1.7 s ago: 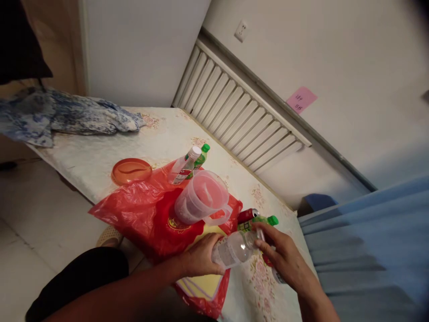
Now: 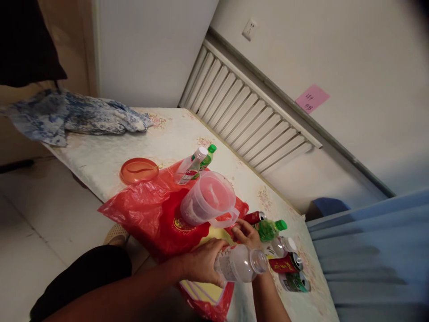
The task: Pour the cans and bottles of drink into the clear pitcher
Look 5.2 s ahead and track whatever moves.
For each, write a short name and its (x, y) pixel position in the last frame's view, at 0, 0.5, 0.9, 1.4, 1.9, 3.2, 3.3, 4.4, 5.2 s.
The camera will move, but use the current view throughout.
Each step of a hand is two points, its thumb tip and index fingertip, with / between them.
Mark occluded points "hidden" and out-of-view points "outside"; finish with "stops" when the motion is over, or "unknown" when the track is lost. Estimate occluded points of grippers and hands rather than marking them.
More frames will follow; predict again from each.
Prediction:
clear plastic bottle with pale label: (239, 264) (238, 262) (236, 259) (234, 245) hidden (212, 203) stops
clear plastic pitcher: (208, 199) (207, 199) (210, 196) (238, 188) (268, 203) (275, 223) stops
left hand: (222, 287)/(229, 249) (222, 289)/(228, 248) (220, 287)/(227, 245) (218, 273)/(226, 231) unknown

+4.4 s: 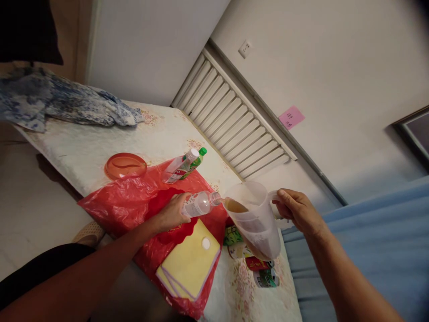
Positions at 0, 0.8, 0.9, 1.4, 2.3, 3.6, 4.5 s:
clear plastic bottle with pale label: (199, 204) (199, 205) (199, 205) (199, 205) (199, 206) (193, 190) (174, 173)
clear plastic pitcher: (255, 219) (255, 219) (255, 220) (257, 220) (258, 220) (230, 198) (197, 200)
left hand: (188, 217)/(193, 198) (190, 216)/(195, 200) (191, 216)/(196, 199) (189, 216)/(194, 201) (186, 217)/(194, 202) (187, 204)/(185, 184) (177, 188)/(165, 170)
right hand: (278, 190)/(274, 204) (276, 190)/(273, 204) (275, 189)/(273, 204) (276, 189)/(274, 204) (276, 190)/(275, 205) (267, 192)/(262, 209) (227, 205)/(225, 220)

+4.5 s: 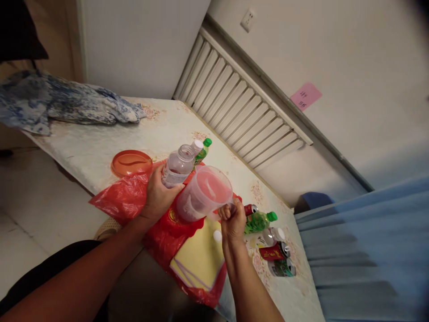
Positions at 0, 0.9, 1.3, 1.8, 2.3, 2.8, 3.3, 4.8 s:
clear plastic bottle with pale label: (178, 167) (162, 185) (178, 233) (200, 254) (222, 270) (228, 280) (231, 283) (237, 279)
wide white bottle cap: (217, 236) (217, 236) (221, 237) (233, 237) (275, 279) (288, 300) (291, 312) (255, 262)
left hand: (182, 183)/(169, 164) (171, 202)/(153, 184) (185, 253)/(169, 227) (200, 281)/(190, 245) (217, 296)/(212, 257) (220, 307)/(218, 265) (220, 312)/(221, 270) (227, 310)/(226, 268)

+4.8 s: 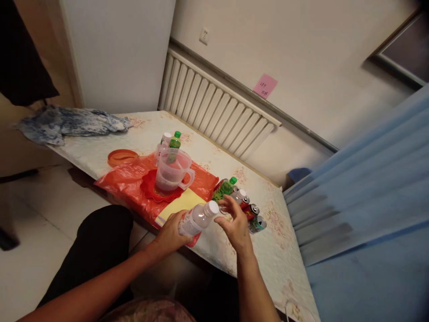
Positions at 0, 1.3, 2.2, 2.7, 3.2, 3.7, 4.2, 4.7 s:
clear plastic bottle with pale label: (197, 219) (242, 221) (243, 219) (242, 218) (242, 216) (242, 214) stops
wide white bottle cap: (212, 208) (256, 214) (254, 212) (253, 210) (254, 208) (255, 207) stops
left hand: (189, 236)/(189, 213) (193, 209)/(194, 207) stops
right hand: (211, 216)/(221, 196) (238, 227)/(243, 220) (235, 223)/(244, 221) (231, 218)/(240, 220) unknown

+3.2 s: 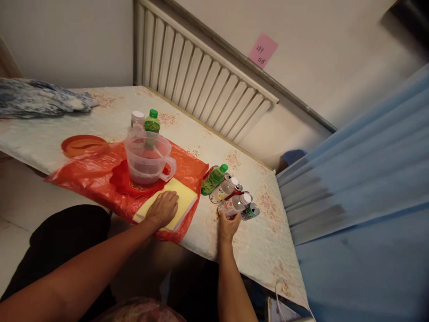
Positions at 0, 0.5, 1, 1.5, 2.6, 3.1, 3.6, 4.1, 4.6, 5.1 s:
clear water bottle with red and green label: (137, 123) (137, 123) (137, 123) (137, 123) (137, 123) (137, 123) (137, 123) (129, 139) (149, 112) (204, 169)
small white bottle cap: (137, 115) (137, 115) (137, 115) (137, 115) (137, 115) (137, 115) (137, 115) (138, 124) (179, 103) (230, 165)
left hand: (176, 203)/(179, 200) (176, 203)/(179, 200) (176, 203)/(178, 200) (176, 203)/(179, 200) (175, 204)/(178, 201) (175, 208)/(177, 206) (174, 210)/(177, 208) (173, 209)/(178, 208) (173, 205)/(177, 206) (178, 208)/(181, 185)

